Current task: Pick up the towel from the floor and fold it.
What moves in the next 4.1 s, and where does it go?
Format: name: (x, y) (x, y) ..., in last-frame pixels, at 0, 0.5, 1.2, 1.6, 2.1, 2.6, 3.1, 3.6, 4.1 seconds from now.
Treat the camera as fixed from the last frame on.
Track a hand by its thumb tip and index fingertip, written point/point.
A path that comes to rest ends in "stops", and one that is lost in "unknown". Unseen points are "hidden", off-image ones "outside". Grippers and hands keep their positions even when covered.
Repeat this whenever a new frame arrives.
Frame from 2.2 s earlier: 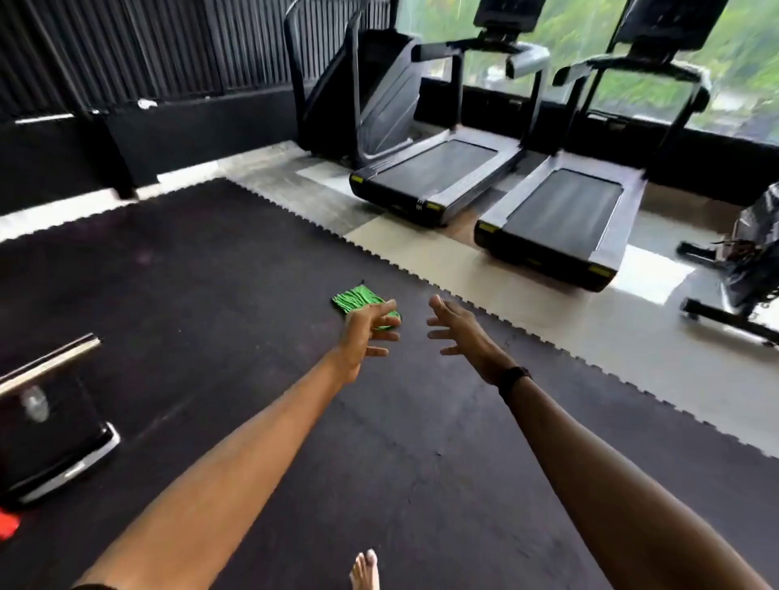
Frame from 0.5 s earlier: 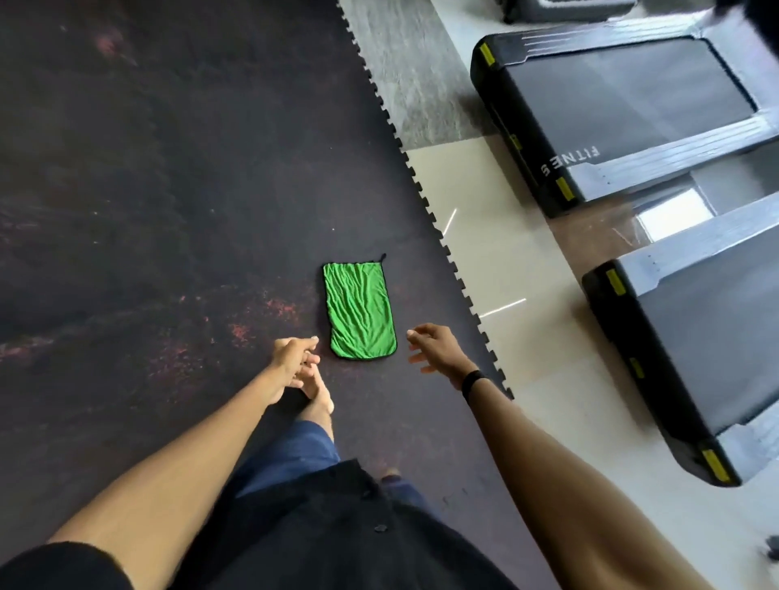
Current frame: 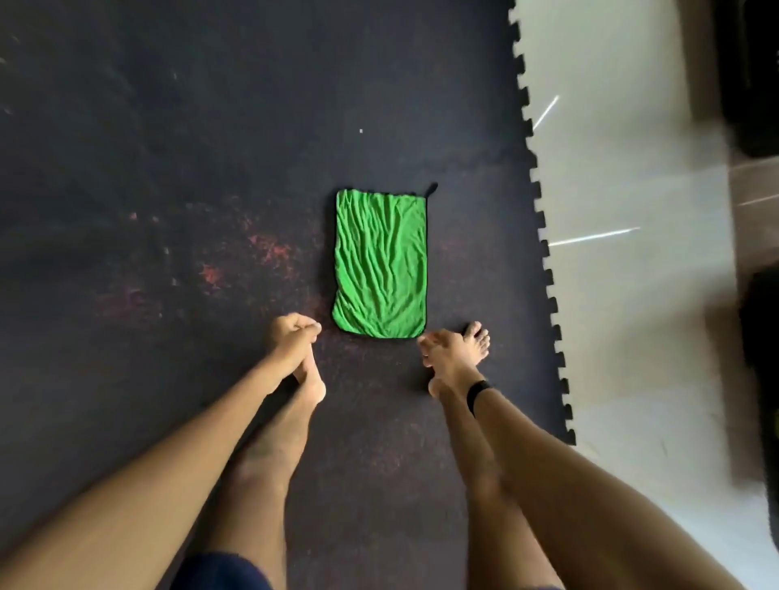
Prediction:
green and black towel: (381, 264) (380, 249) (388, 251) (431, 146) outside hidden hidden hidden hidden
right hand: (429, 338)/(429, 335) (415, 322)/(424, 327) (446, 269)/(457, 256) (671, 39)/(650, 37) unknown

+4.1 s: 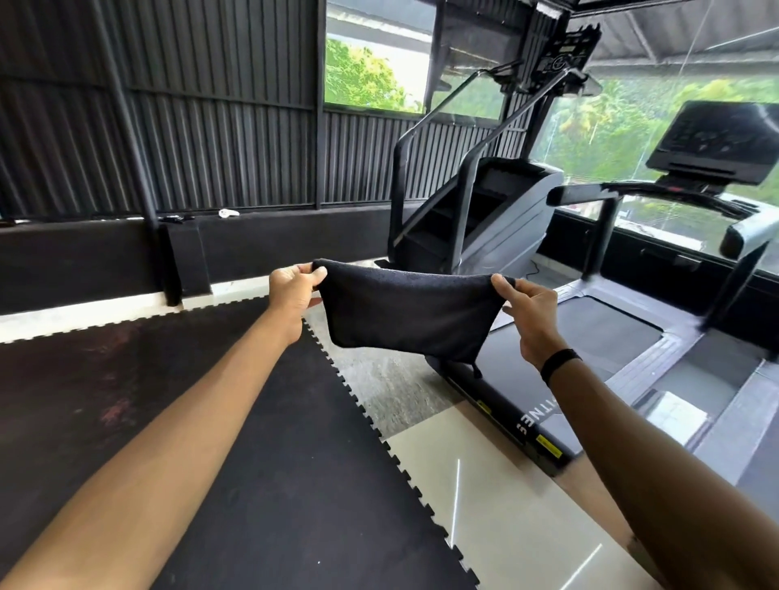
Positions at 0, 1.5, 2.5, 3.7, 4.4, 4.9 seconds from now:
green and black towel: (409, 311) (461, 310) (481, 260) (536, 235) (558, 190) (577, 169)
left hand: (326, 271)/(327, 268) (410, 264)/(403, 263) (484, 236)/(486, 226) (530, 225)/(527, 223) (549, 190)/(548, 186) (568, 164)/(566, 163)
right hand: (495, 278)/(491, 286) (518, 278)/(519, 285) (480, 223)/(483, 236) (560, 227)/(557, 226) (575, 186)/(575, 183) (595, 162)/(597, 162)

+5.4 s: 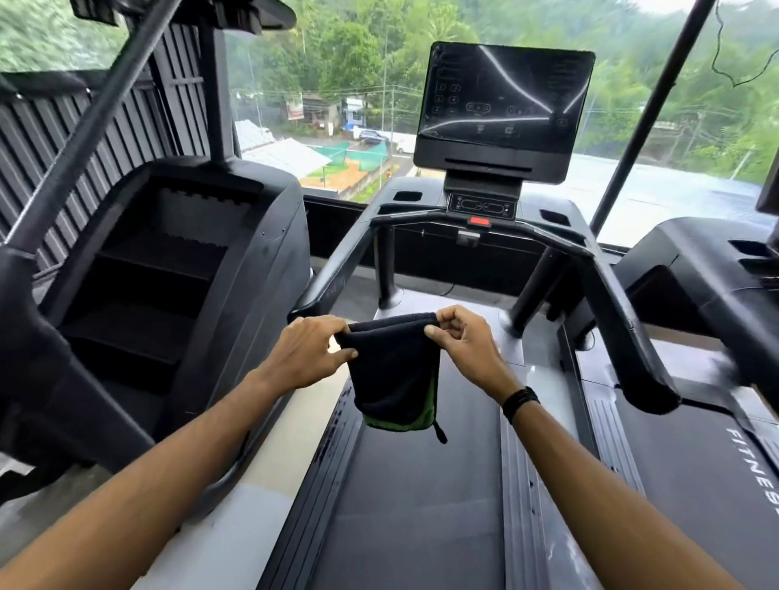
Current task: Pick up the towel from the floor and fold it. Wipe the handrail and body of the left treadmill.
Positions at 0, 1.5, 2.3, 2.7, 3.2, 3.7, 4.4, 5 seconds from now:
green and black towel: (394, 370) (303, 326) (305, 314) (304, 320) (325, 303) (330, 293) (343, 281) (353, 266)
left hand: (359, 352)/(349, 341) (280, 320)/(278, 321) (303, 290)/(312, 284) (333, 267)/(324, 263) (340, 273)/(326, 264) (339, 271)/(325, 265) (337, 267)/(326, 263) (349, 238)/(347, 237)
right hand: (428, 330)/(433, 326) (327, 321)/(329, 315) (300, 307)/(328, 322) (302, 307)/(329, 320) (334, 291)/(340, 294) (340, 285)/(345, 287) (352, 272)/(353, 275) (360, 257)/(360, 264)

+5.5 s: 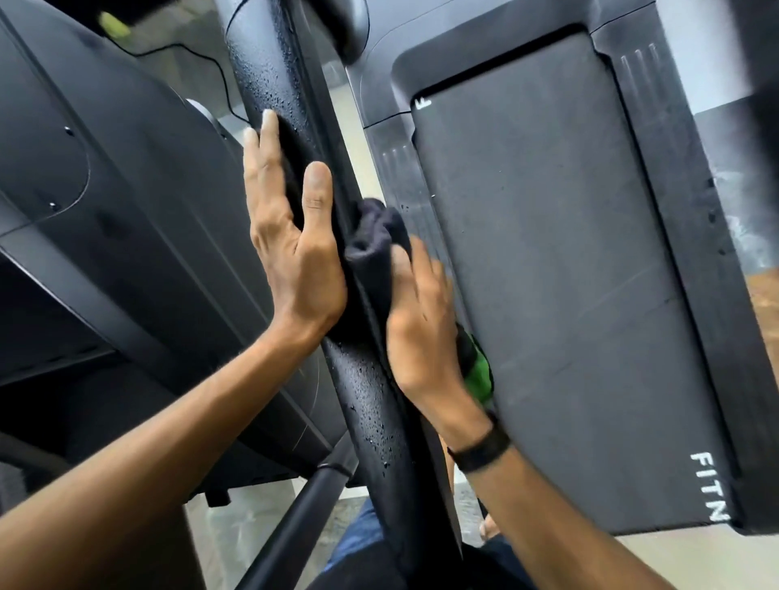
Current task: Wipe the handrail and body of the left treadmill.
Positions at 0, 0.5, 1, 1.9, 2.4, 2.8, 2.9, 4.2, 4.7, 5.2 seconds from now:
green and black towel: (383, 268) (380, 240) (344, 125) (321, 71) (330, 79) (356, 70) (320, 59) (371, 214) (396, 386) (442, 533)
left hand: (312, 169)/(273, 127) (315, 168)/(272, 122) (309, 166)/(284, 119) (251, 44)/outside (250, 40)/outside (260, 1)/outside outside (333, 317)/(295, 272) (326, 375)/(296, 325) (339, 442)/(312, 388)
right hand: (400, 249)/(382, 233) (376, 205)/(358, 223) (316, 38)/(294, 83) (325, 48)/(321, 18) (325, 41)/(317, 53) outside/(322, 27) outside/(298, 26) (359, 181)/(353, 176) (408, 375)/(401, 293) (466, 533)/(457, 446)

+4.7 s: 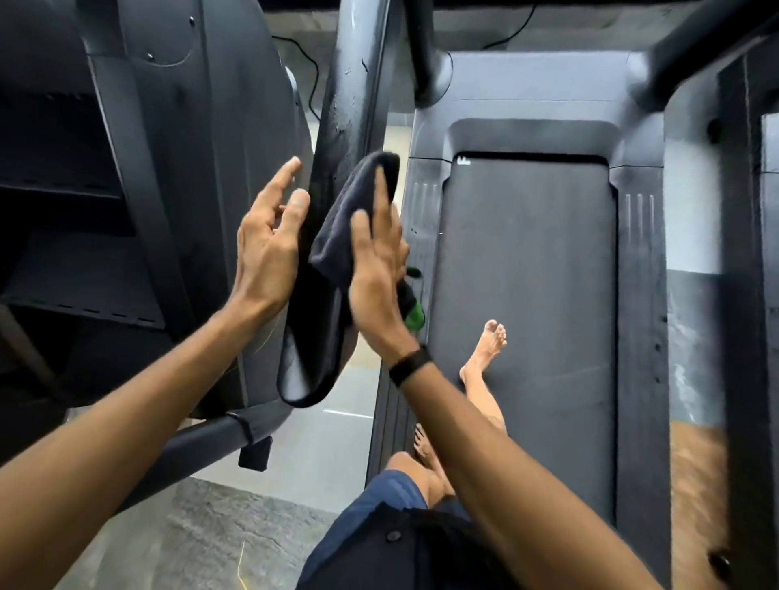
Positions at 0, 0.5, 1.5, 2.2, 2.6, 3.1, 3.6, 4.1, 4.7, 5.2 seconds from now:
green and black towel: (351, 231) (331, 357) (410, 69) outside outside outside outside outside outside outside
left hand: (305, 197)/(301, 164) (288, 255)/(287, 219) outside outside outside outside outside outside outside outside
right hand: (364, 210)/(384, 170) (351, 348)/(373, 308) outside outside outside outside outside outside outside outside

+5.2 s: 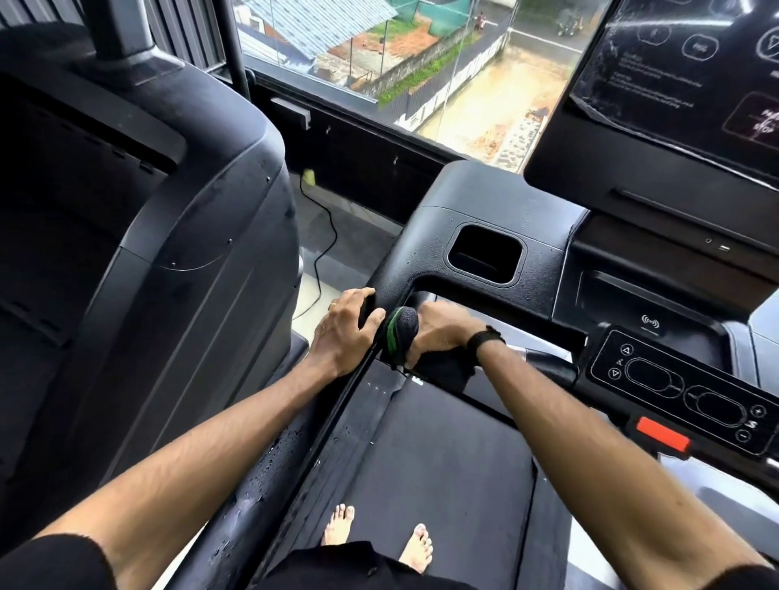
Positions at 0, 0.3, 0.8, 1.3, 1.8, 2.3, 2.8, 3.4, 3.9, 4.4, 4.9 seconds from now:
green and black towel: (407, 338) (404, 337) (415, 341) (419, 342) (434, 346) (455, 352) (487, 358) (492, 359) (480, 357) (443, 347) (411, 341)
left hand: (379, 310)/(372, 292) (380, 309)/(372, 292) (380, 310)/(371, 291) (380, 309)/(371, 291) (377, 309)/(368, 292) (369, 311)/(364, 304) (361, 313)/(358, 315) (356, 313)/(352, 323) (353, 310)/(351, 324) (353, 307)/(352, 315) (353, 305)/(349, 303)
right hand: (407, 364)/(427, 341) (416, 355)/(430, 340) (425, 362)/(438, 341) (431, 363)/(445, 343) (444, 368)/(457, 346) (464, 376)/(475, 352) (505, 372)/(511, 343) (510, 374)/(516, 345) (492, 367)/(505, 345) (453, 355)/(463, 337) (410, 366)/(424, 338)

